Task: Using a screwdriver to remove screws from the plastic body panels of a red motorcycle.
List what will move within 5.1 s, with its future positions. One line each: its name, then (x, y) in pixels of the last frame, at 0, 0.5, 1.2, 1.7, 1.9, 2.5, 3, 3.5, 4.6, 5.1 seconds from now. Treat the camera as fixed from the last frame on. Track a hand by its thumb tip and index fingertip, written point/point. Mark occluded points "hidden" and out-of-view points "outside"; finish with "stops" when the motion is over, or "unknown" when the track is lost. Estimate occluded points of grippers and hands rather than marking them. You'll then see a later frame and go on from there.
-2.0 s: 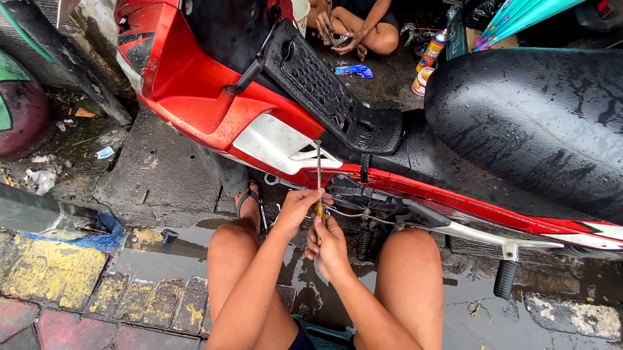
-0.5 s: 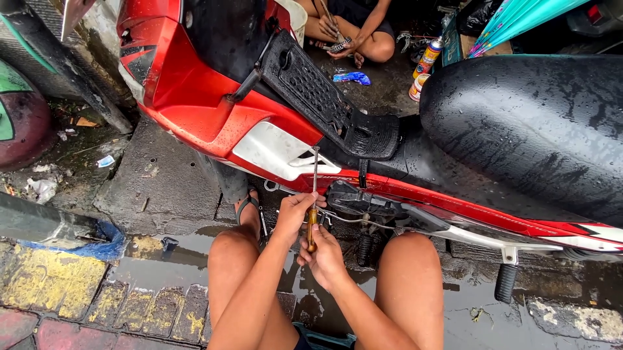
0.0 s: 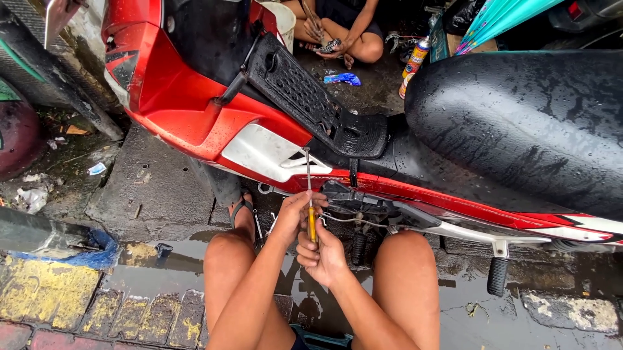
yellow-handled screwdriver: (310, 196) (307, 195) (301, 197) (299, 198) (299, 199) (298, 199) (296, 199) (292, 199) (302, 199) (308, 201)
left hand: (310, 190)/(324, 195) (307, 191)/(315, 200) (303, 192)/(310, 198) (306, 201)/(316, 206) (303, 213)/(314, 208) (302, 212)/(310, 209) (296, 209)/(312, 225) (300, 207)/(296, 226) (306, 199)/(305, 215) (311, 210)/(313, 219)
right hand: (317, 219)/(306, 228) (293, 236)/(306, 236) (280, 234)/(291, 237) (280, 229)/(296, 240) (280, 227)/(283, 234) (285, 235)/(285, 249) (282, 232)/(281, 248) (280, 230)/(276, 244) (300, 222)/(290, 238) (306, 223)/(299, 231)

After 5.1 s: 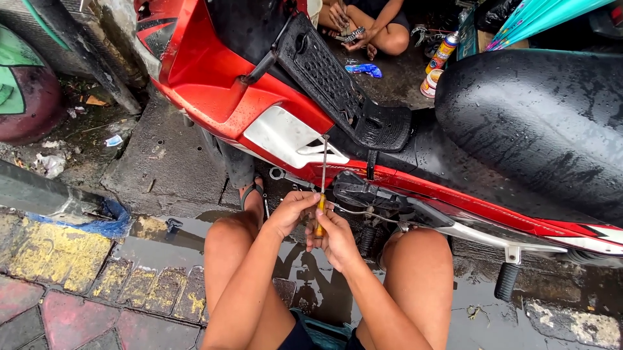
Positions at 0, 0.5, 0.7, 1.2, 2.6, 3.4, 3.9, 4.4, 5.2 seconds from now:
yellow-handled screwdriver: (323, 188) (325, 189) (321, 193) (300, 189) (239, 144) (226, 140) (226, 140) (224, 140) (229, 139)
left hand: (327, 197)/(328, 205) (328, 193)/(329, 199) (323, 187)/(327, 195) (300, 175)/(305, 185) (235, 168)/(236, 153) (213, 180)/(223, 151) (212, 178)/(224, 150) (197, 180)/(221, 149) (188, 174)/(223, 143)
right hand: (319, 210)/(311, 217) (321, 210)/(315, 214) (315, 218)/(311, 218) (304, 236)/(292, 219) (227, 201)/(226, 192) (200, 197)/(201, 188) (199, 194)/(199, 185) (198, 187)/(199, 184) (230, 160)/(208, 173)

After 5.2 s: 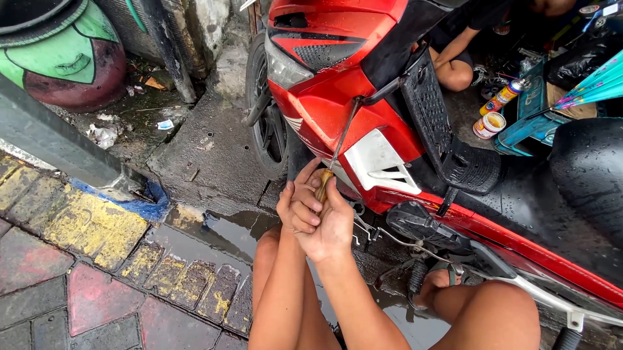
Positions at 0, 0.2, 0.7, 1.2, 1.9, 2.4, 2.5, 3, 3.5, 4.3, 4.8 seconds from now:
yellow-handled screwdriver: (336, 154) (340, 155) (335, 156) (325, 156) (327, 155) (323, 152) (322, 152) (320, 151) (325, 154) (417, 260) (432, 275)
left hand: (286, 181)/(319, 155) (291, 184)/(321, 158) (286, 184)/(320, 158) (329, 179)/(305, 163) (321, 189)/(300, 169) (273, 216)/(264, 190) (268, 219)/(262, 192) (252, 227)/(260, 196) (298, 179)/(316, 151) (333, 182)/(339, 188) (399, 218)/(396, 220)
right hand: (336, 176)/(316, 186) (341, 179)/(323, 188) (338, 172)/(318, 182) (330, 168)/(309, 174) (325, 173)/(310, 167) (330, 155)/(317, 159) (329, 152)/(317, 162) (325, 152)/(310, 157) (331, 149)/(319, 162) (410, 274)/(406, 271) (428, 300)/(424, 290)

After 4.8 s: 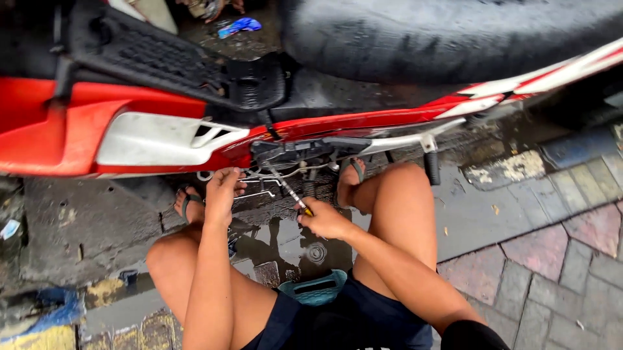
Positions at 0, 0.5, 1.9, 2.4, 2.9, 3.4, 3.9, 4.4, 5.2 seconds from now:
yellow-handled screwdriver: (294, 194) (297, 197) (315, 139) (320, 140) (314, 136) (298, 133) (286, 125) (279, 127) (296, 123)
left hand: (236, 170)/(239, 171) (263, 163)/(270, 154) (207, 91)/(206, 90) (208, 90)/(208, 91) (207, 94)/(209, 98) (208, 95)/(208, 100) (154, 69)/(148, 69) (155, 74)/(90, 40) (154, 42)/(92, 33)
right hand: (301, 217)/(297, 210) (309, 218)/(307, 204) (323, 162)/(323, 151) (328, 161)/(329, 149) (322, 160)/(325, 149) (306, 158)/(309, 146) (296, 151)/(299, 137) (290, 156)/(292, 144) (306, 152)/(308, 141)

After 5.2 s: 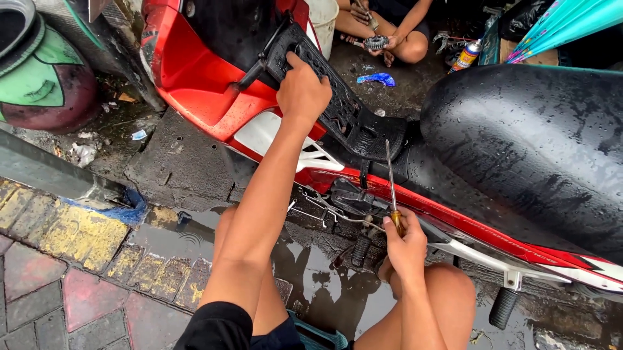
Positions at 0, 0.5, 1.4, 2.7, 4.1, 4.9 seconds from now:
yellow-handled screwdriver: (392, 190) (364, 183) (290, 74) (304, 67) (299, 67) (287, 71)
left hand: (323, 77)/(287, 53) (325, 86)/(295, 56) outside outside outside outside
right hand: (387, 219)/(393, 210) (363, 211)/(372, 200) (301, 125)/(304, 88) (315, 105)/(315, 80) (312, 104)/(312, 77) (309, 97)/(286, 88)

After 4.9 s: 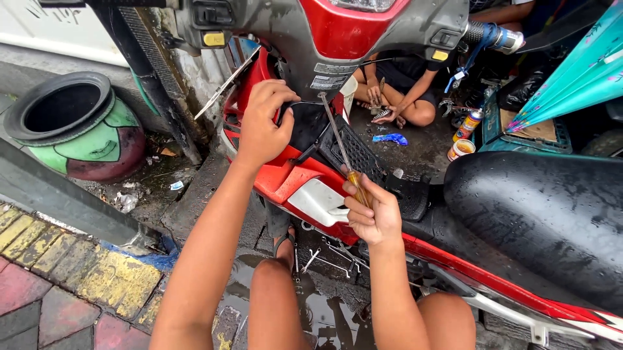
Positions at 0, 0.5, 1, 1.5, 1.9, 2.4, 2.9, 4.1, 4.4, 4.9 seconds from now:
left hand: (288, 107)/(299, 100) (292, 110)/(296, 106) (294, 107)/(298, 105) (398, 176)/(395, 156) (385, 174)/(387, 150) (285, 98)/(298, 96) (285, 99)/(296, 100) (282, 103)/(293, 105) stops
right hand: (363, 176)/(343, 169) (356, 182)/(338, 169) (359, 183)/(344, 169) (357, 180)/(343, 172) (363, 181)/(350, 171) (364, 172)/(352, 160) (356, 175)/(349, 160) (362, 178)/(342, 161) (351, 180)/(351, 157) (374, 183)/(354, 169)

